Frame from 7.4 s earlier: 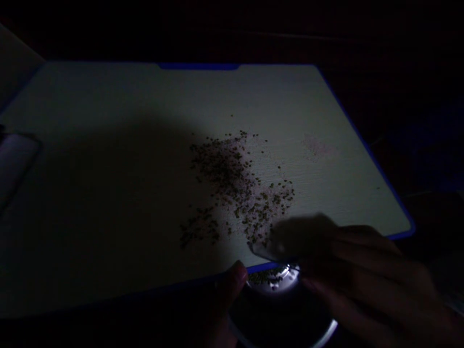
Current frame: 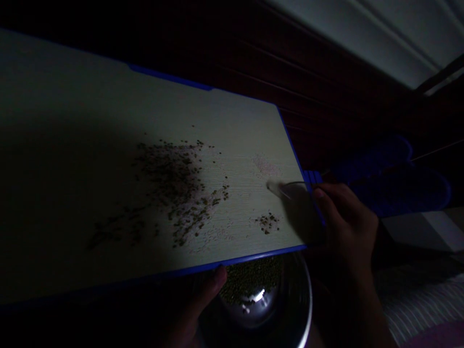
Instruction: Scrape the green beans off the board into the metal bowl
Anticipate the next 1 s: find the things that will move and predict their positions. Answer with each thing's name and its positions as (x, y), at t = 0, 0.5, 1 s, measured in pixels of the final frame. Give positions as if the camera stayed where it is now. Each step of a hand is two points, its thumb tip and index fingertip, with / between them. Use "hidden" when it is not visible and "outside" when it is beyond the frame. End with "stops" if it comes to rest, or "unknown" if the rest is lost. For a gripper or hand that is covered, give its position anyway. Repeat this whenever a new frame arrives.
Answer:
metal spoon: (296, 185) (277, 192) (280, 222)
small cluster of green beans: (268, 222) (268, 222) (270, 234)
right hand: (313, 194)/(307, 193) (287, 193)/(283, 196) (297, 218)/(290, 220)

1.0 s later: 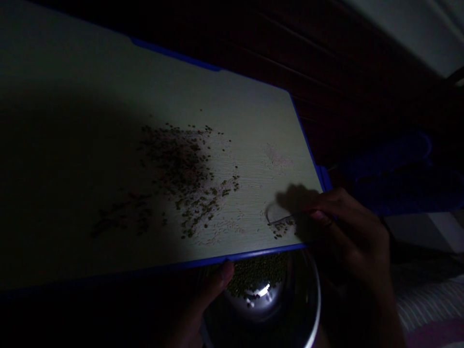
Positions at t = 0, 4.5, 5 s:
metal spoon: (291, 216) (311, 173) (297, 197)
right hand: (311, 212)/(303, 215) (331, 189)/(327, 185) (314, 205)/(305, 204)

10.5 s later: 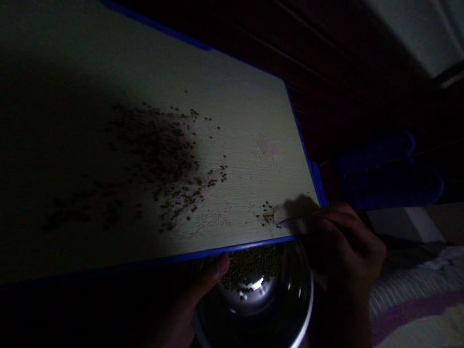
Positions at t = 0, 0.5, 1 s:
metal spoon: (299, 217) (298, 220) (296, 233)
right hand: (307, 227)/(310, 215) (318, 221)/(311, 223) (314, 229)/(311, 229)

